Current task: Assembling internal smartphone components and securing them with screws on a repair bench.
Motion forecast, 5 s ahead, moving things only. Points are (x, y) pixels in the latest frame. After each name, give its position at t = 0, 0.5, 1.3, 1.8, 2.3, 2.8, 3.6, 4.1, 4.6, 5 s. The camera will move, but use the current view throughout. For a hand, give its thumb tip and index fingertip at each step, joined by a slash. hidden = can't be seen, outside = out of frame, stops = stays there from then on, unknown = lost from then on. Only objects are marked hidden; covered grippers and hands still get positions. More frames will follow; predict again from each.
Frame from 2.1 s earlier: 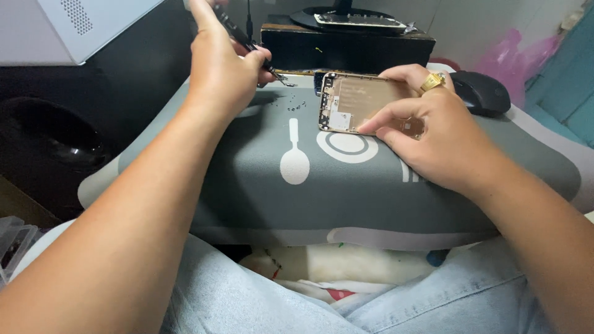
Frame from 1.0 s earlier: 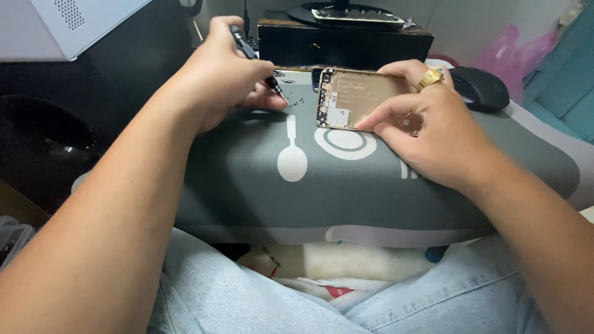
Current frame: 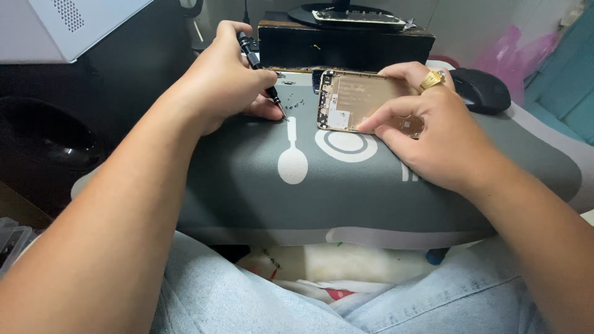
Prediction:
black precision screwdriver: (259, 69) (256, 70) (253, 69) (254, 68) (331, 50) (335, 57) (350, 67) (357, 70) (358, 69) (352, 69)
left hand: (272, 76)/(247, 30) (271, 77)/(248, 37) (267, 79)/(246, 35) (272, 75)/(247, 33) (342, 52)/(332, 5) (342, 60)/(341, 8) (350, 49)/(366, 6) (367, 51)/(376, 9) (361, 43)/(375, 13) (367, 50)/(364, 13)

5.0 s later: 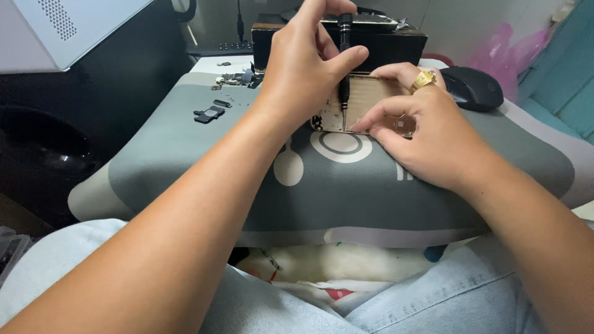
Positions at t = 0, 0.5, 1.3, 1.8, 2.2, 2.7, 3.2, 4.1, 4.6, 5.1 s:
gold phone back housing: (365, 105) (364, 106) (363, 106) (363, 107) (363, 106) (366, 111) (364, 124) stops
black precision screwdriver: (344, 71) (349, 71) (344, 74) (239, 35) (244, 52) (251, 56) (239, 39) (239, 36) (226, 34) (226, 37)
left hand: (359, 52)/(355, 15) (355, 50)/(361, 12) (347, 56)/(354, 17) outside/(230, 20) (238, 39)/(226, 13) (246, 45)/(234, 17) (224, 21)/(205, 4) (228, 12)/(220, 18) (208, 9)/(212, 22) (212, 13)/(215, 25)
right hand: (371, 126)/(351, 131) (372, 127)/(351, 131) (370, 128)/(359, 132) (366, 130)/(354, 137) (369, 130)/(360, 132) (368, 122)/(362, 120) (351, 137)/(367, 112) (283, 91)/(295, 96) (294, 82)/(289, 85) (289, 81)/(300, 85)

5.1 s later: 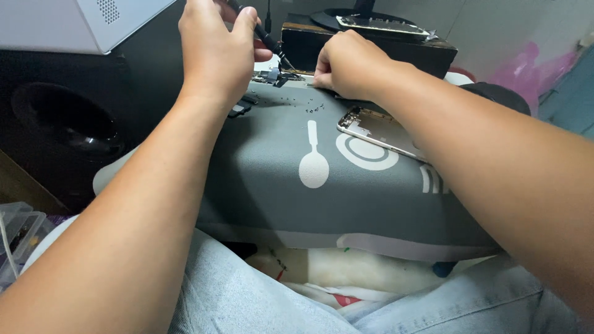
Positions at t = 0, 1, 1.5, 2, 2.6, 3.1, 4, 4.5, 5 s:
gold phone back housing: (390, 133) (390, 133) (390, 133) (427, 153) (398, 134) (404, 137) (412, 116) (414, 117) (402, 115)
black precision screwdriver: (263, 34) (324, 60) (343, 6) (334, 8) (339, 35) (351, 49) (399, 88) (401, 93) hidden
small metal bracket: (312, 86) (370, 74) (375, 62) (368, 60) (364, 79) (370, 98) (405, 141) (406, 144) hidden
left hand: (252, 9)/(253, 21) (364, 70)/(357, 75) (359, 56)/(357, 61) (346, 57)/(350, 65) (354, 77)/(354, 81) (359, 93)/(358, 101) (394, 129)/(392, 136) (397, 133)/(393, 137) (343, 32)/(392, 23)
right hand: (315, 83)/(326, 88) (375, 74)/(381, 88) (379, 78)/(395, 65) (445, 127)/(401, 108) (410, 117)/(418, 125) (412, 134)/(402, 124) (415, 150)/(411, 86) (417, 150)/(413, 86) (416, 148)/(405, 146)

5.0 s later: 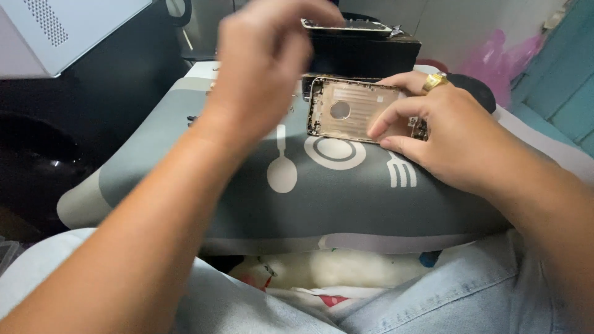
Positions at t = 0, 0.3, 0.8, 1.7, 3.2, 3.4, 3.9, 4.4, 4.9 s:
black precision screwdriver: hidden hidden hidden hidden (242, 72) (245, 74) (263, 61) (339, 89) (338, 89)
left hand: (293, 35)/(339, 23) (228, 7)/(247, 25) (228, 1)/(250, 22) (231, 8)/(253, 28) (239, 58)/(220, 25) (241, 61)/(224, 26) (265, 46)/(243, 23) (350, 75)/(327, 47) (347, 74)/(325, 47)
right hand: (384, 143)/(373, 142) (383, 142)/(371, 141) (384, 142)/(373, 146) (383, 143)/(370, 146) (382, 142)/(372, 145) (382, 141)/(372, 147) (386, 137)/(372, 145) (372, 137)/(378, 141) (375, 133)/(378, 139)

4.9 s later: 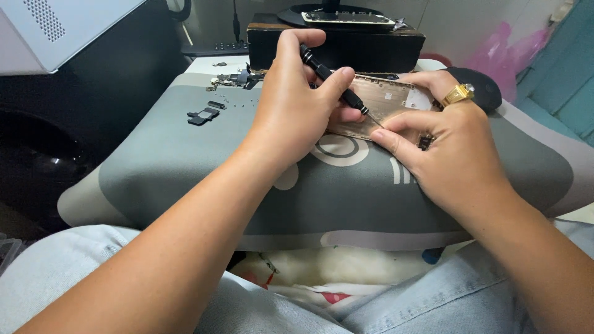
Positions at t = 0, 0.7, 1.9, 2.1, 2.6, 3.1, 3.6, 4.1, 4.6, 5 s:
gold phone back housing: (379, 108) (379, 109) (354, 108) (353, 108) (353, 108) (351, 108) (350, 109) (350, 108) (348, 109) (345, 112)
black precision screwdriver: (338, 85) (339, 85) (327, 61) (326, 60) (342, 72) (346, 71) (348, 72) (347, 73) (347, 72) (285, 41)
left hand: (348, 70)/(325, 42) (350, 70)/(327, 42) (344, 56)/(332, 9) (344, 57)/(332, 10) (343, 36)/(358, 2) (342, 46)/(365, 3) (356, 54)/(369, 9) (362, 55)/(366, 12) (352, 56)/(368, 9) outside/(283, 13)
right hand: (376, 130)/(380, 136) (373, 136)/(380, 135) (362, 136)/(352, 138) (361, 135)/(351, 137) (361, 133)/(353, 136) (360, 134)/(354, 137) (361, 133)/(358, 140) (359, 133)/(350, 138) (358, 134)/(357, 135) (374, 143)/(367, 119)

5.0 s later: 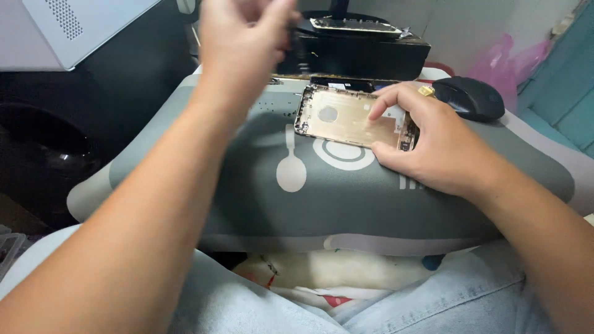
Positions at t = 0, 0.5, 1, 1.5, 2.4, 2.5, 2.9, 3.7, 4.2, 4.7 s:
gold phone back housing: (355, 118) (359, 124) (363, 141) (366, 141) (366, 141) (366, 141) (366, 140) (414, 130) (409, 126) (377, 123)
black precision screwdriver: (297, 46) (249, 46) (287, 48) (288, 21) (377, 9) (378, 14) (374, 48) (397, 97) (393, 98) hidden
small metal bracket: hidden (297, 94) (302, 94) (322, 67) (408, 73) (413, 80) (392, 108) (401, 153) (396, 153) hidden
left hand: outside/(296, 19) (232, 5)/(236, 10) (295, 90)/(299, 88) (303, 68)/(306, 82) (396, 68)/(396, 73) (396, 74)/(395, 82) (373, 103)/(379, 108) (382, 145)/(387, 154) (385, 148)/(391, 153) unknown
right hand: (381, 149)/(374, 125) (381, 151)/(372, 136) (397, 153)/(368, 128) (381, 132)/(374, 117) (420, 78)/(409, 94) (421, 76)/(411, 100) (395, 161)/(383, 119) (416, 164)/(416, 104) (413, 163)/(399, 149) (410, 162)/(395, 160)

